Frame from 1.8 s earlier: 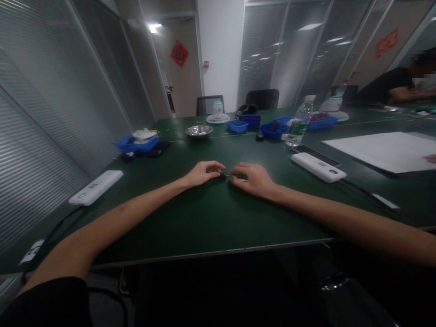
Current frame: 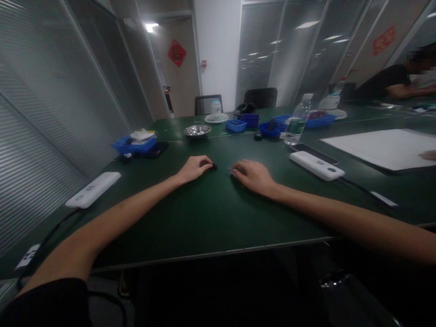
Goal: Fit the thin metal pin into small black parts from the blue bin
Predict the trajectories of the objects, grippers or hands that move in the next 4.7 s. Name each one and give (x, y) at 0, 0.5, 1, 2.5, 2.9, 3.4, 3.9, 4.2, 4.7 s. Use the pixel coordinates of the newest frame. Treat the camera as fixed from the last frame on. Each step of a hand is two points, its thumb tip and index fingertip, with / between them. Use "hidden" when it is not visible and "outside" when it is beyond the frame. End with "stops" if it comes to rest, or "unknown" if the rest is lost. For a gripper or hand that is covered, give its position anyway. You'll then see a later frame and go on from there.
small black part: (215, 166) (188, 157) (189, 156) (220, 175) (219, 176) (222, 176) (222, 176) (222, 176) (216, 168)
left hand: (212, 166)/(213, 166) (186, 156)/(187, 155) (188, 157)/(189, 157) (217, 176)/(220, 174) (218, 176)/(221, 174) (219, 178)/(223, 173) (220, 178)/(222, 175) (219, 178)/(223, 175) (214, 170)/(219, 165)
right hand: (234, 171)/(233, 171) (234, 172)/(233, 171) (234, 173)/(232, 172) (232, 180)/(229, 176) (231, 180)/(227, 176) (229, 179)/(225, 174) (234, 171)/(233, 170) stops

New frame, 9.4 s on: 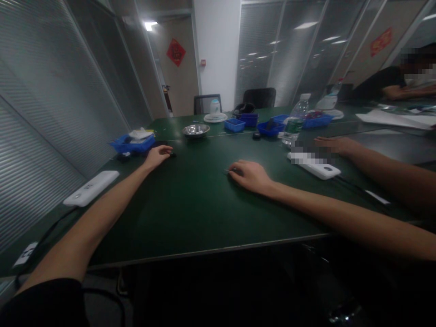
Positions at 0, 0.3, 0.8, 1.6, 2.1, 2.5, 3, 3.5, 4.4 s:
small black part: (172, 155) (173, 156) (173, 155) (174, 155) (174, 155) (178, 158) (209, 171) (215, 176) (218, 178)
left hand: (170, 156)/(172, 150) (171, 156)/(172, 150) (171, 156)/(173, 152) (172, 157)/(174, 151) (175, 157)/(173, 157) (178, 160)/(177, 159) (207, 173)/(207, 172) (213, 178)/(212, 176) (215, 180)/(214, 178)

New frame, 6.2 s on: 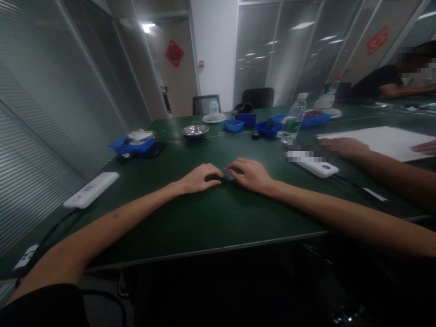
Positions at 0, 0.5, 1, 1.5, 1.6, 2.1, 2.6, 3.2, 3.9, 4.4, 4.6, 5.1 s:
small black part: (223, 180) (219, 176) (216, 174) (192, 158) (192, 158) (193, 158) (193, 159) (158, 155) stops
left hand: (219, 184)/(224, 180) (217, 178)/(218, 175) (214, 176)/(217, 173) (189, 160)/(194, 157) (190, 161)/(195, 158) (192, 160)/(197, 158) (190, 160)/(197, 159) (155, 156)/(157, 154) (159, 154)/(159, 151) (157, 154)/(158, 153) stops

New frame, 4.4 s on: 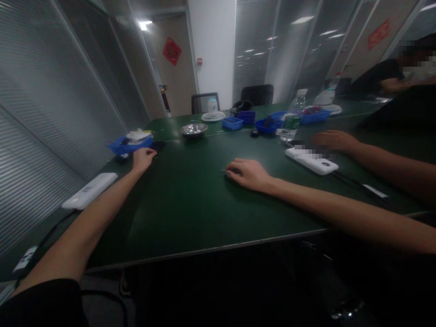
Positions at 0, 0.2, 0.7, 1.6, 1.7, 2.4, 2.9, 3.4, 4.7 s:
small black part: (157, 154) (158, 154) (158, 154) hidden hidden hidden (186, 160) (214, 176) (218, 177)
left hand: (156, 153)/(156, 153) (157, 153)/(157, 153) (158, 156)/(159, 154) (160, 154)/(161, 154) (160, 154)/(161, 154) (162, 156)/(161, 157) (185, 160)/(186, 155) (211, 181)/(216, 175) (216, 179)/(220, 167)

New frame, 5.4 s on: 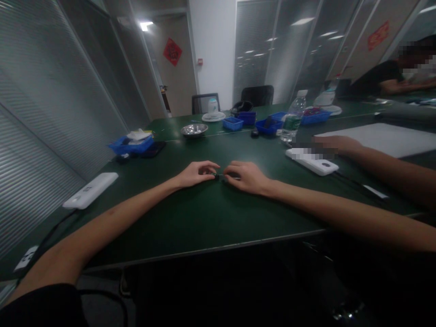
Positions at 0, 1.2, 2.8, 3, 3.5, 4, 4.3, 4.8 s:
small black part: (217, 177) (215, 169) (148, 159) (147, 158) (148, 157) (147, 158) (146, 158) (206, 171)
left hand: (214, 178)/(219, 168) (214, 172)/(216, 169) (149, 161)/(150, 156) (147, 161)/(147, 155) (148, 160)/(148, 154) (147, 160)/(148, 157) (147, 160)/(149, 159) (196, 169)/(198, 166)

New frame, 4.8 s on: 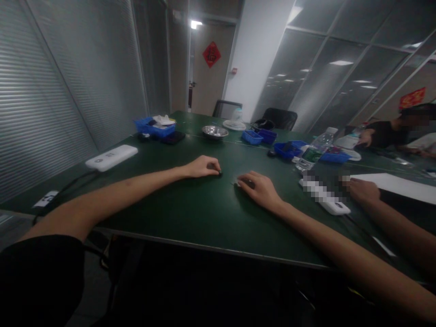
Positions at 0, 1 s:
small black part: (219, 174) (228, 181)
left hand: (212, 169)/(213, 167) (228, 183)/(229, 181)

